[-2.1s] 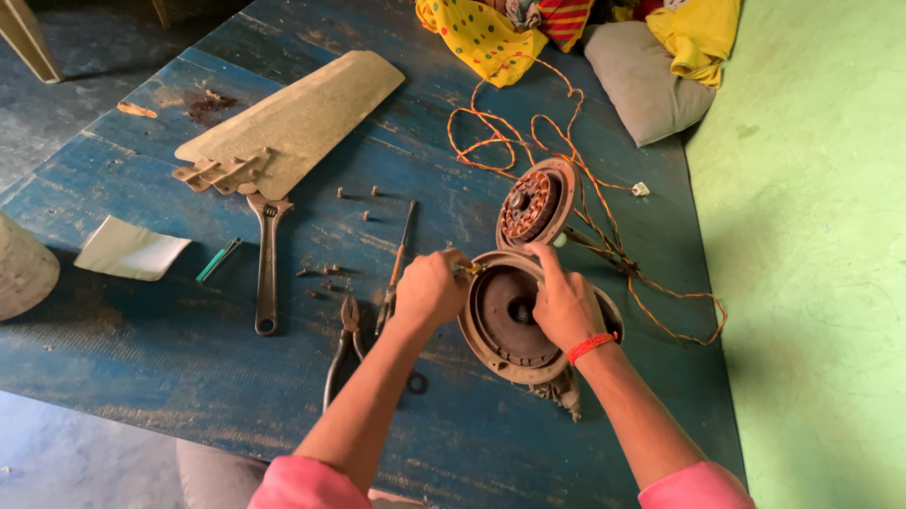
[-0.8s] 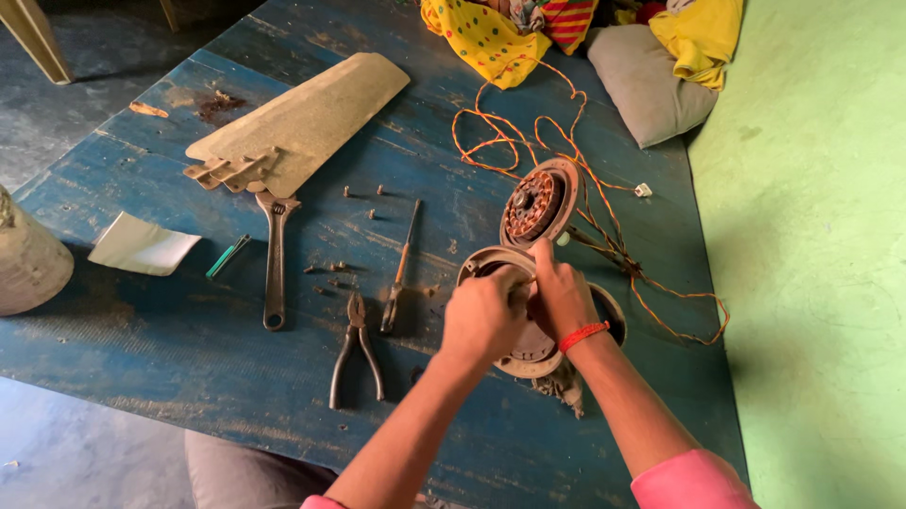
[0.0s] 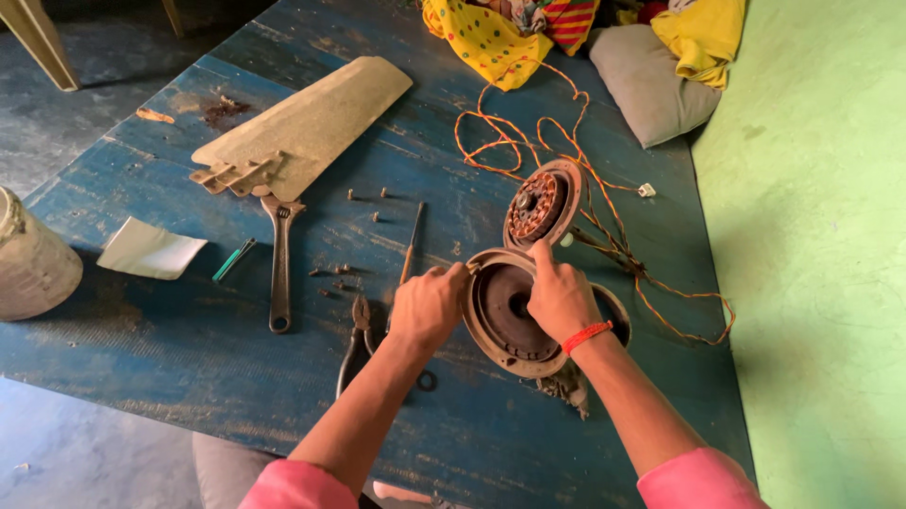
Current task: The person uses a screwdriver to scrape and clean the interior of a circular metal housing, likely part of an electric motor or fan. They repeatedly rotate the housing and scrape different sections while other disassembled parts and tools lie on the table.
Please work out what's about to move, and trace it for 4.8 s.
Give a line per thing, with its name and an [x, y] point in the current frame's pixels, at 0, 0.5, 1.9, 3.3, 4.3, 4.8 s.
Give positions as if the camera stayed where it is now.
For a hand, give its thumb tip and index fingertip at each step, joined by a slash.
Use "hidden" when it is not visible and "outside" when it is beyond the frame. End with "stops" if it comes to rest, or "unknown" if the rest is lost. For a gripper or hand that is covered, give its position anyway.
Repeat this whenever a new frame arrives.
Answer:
round metal motor housing: [520, 312] [515, 313] [525, 327] [511, 283] [517, 285] [531, 296]
small yellow screwdriver: [466, 270] [451, 270] [455, 298] [416, 291] [415, 303] [428, 311]
left hand: [469, 284]/[459, 274] [453, 274]/[456, 262] [451, 306]/[447, 293] [419, 303]/[424, 313] [417, 315]/[420, 326] [431, 317]/[424, 330]
right hand: [541, 277]/[535, 253] [535, 276]/[526, 252] [538, 293]/[553, 270] [528, 272]/[523, 249] [555, 280]/[537, 247] [550, 258]/[550, 243]

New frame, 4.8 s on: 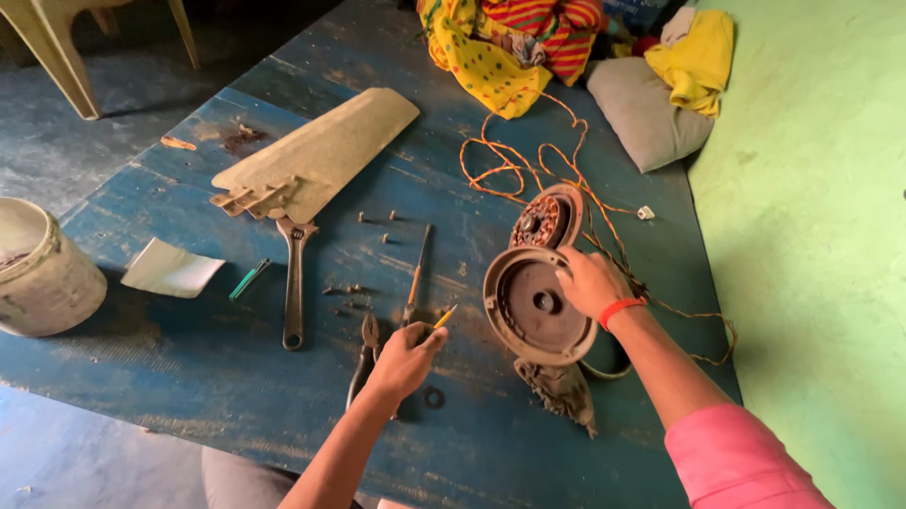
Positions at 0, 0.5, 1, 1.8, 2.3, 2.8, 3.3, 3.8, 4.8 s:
small yellow screwdriver: [442, 321] [509, 279] [528, 273] [520, 271] [521, 271] [529, 283] [518, 276] [525, 277] [536, 269]
left hand: [445, 326]/[438, 340] [505, 288]/[497, 277] [520, 299]/[515, 279] [523, 311]/[508, 277] [519, 299]/[509, 276] [532, 302]/[523, 282] [518, 288]/[509, 276] [521, 289]/[515, 276] [540, 273]/[532, 275]
right hand: [558, 268]/[558, 254] [552, 274]/[548, 256] [550, 278]/[547, 260] [550, 278]/[546, 259] [552, 279]/[549, 261] [552, 281]/[548, 261] [554, 278]/[549, 259] [541, 270]/[535, 248] [543, 266]/[539, 248]

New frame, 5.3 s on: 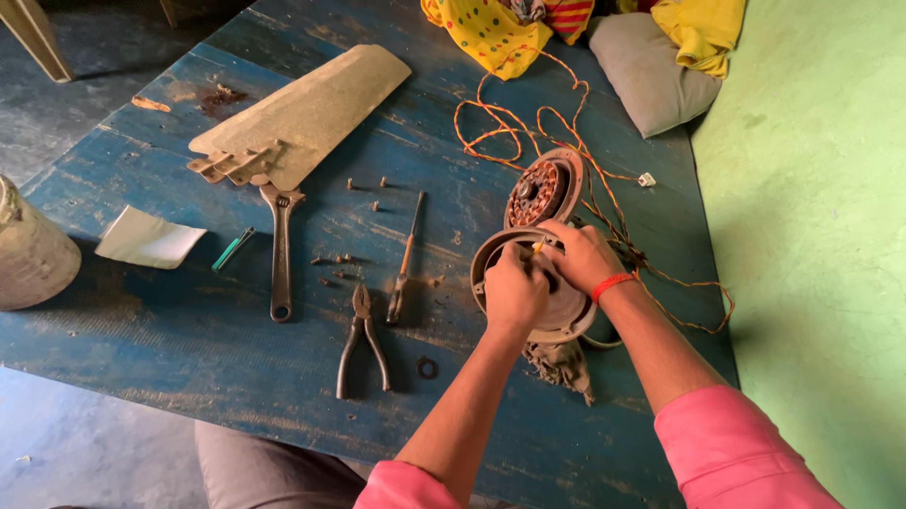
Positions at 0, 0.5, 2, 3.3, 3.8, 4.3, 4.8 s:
small yellow screwdriver: [535, 250] [532, 252] [500, 250] [481, 256] [522, 249] [490, 241] [478, 238]
left hand: [537, 259]/[528, 261] [535, 253]/[526, 265] [511, 269]/[490, 265] [487, 262]/[481, 258] [518, 256]/[514, 253] [494, 243]/[489, 239] [479, 239]/[474, 238]

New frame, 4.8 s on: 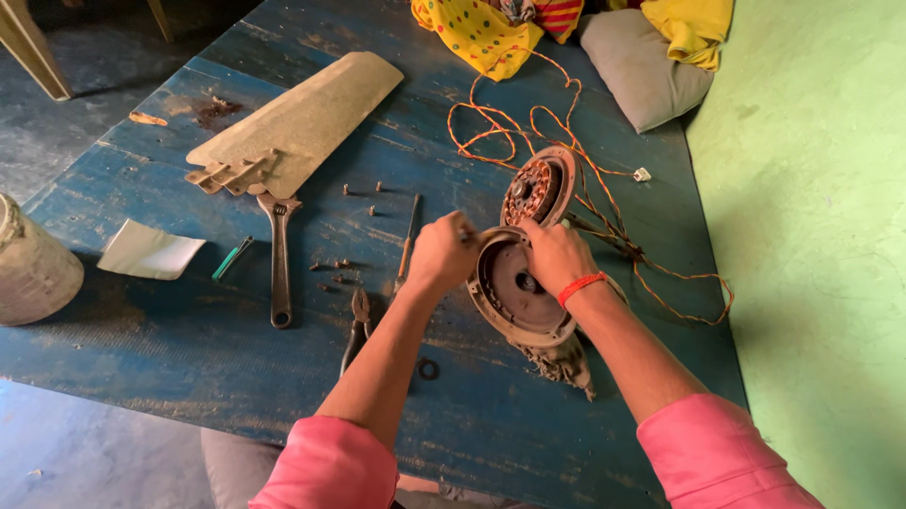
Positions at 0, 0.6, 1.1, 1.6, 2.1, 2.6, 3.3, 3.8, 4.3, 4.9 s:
small yellow screwdriver: [473, 236] [480, 234] [481, 233] [477, 234] [489, 234] [491, 234] [468, 250] [478, 249] [499, 251] [471, 257]
left hand: [474, 237]/[469, 236] [480, 240]/[476, 236] [484, 238]/[479, 236] [479, 235]/[472, 234] [492, 236]/[486, 231] [494, 240]/[484, 236] [473, 251]/[465, 249] [483, 247]/[476, 241] [502, 248]/[493, 243] [479, 249]/[470, 249]

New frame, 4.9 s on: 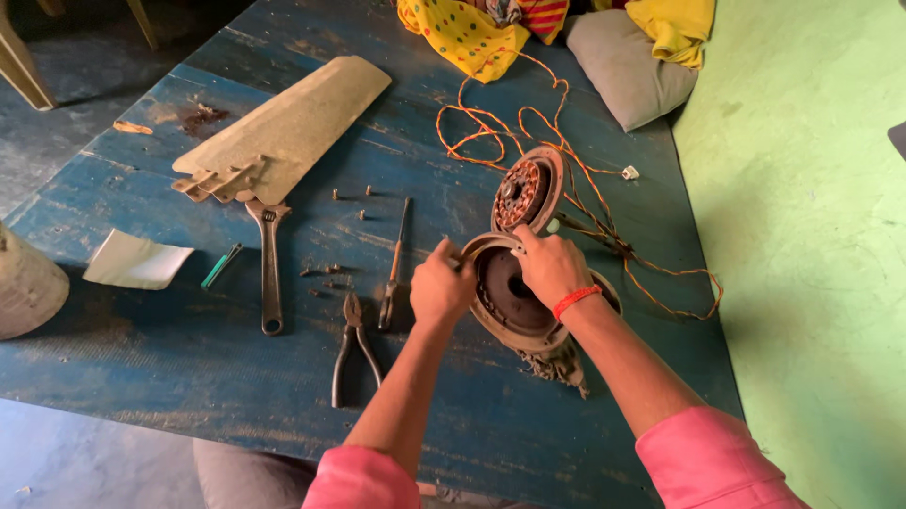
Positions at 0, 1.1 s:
left hand: [469, 257]/[461, 257] [459, 280]/[449, 281]

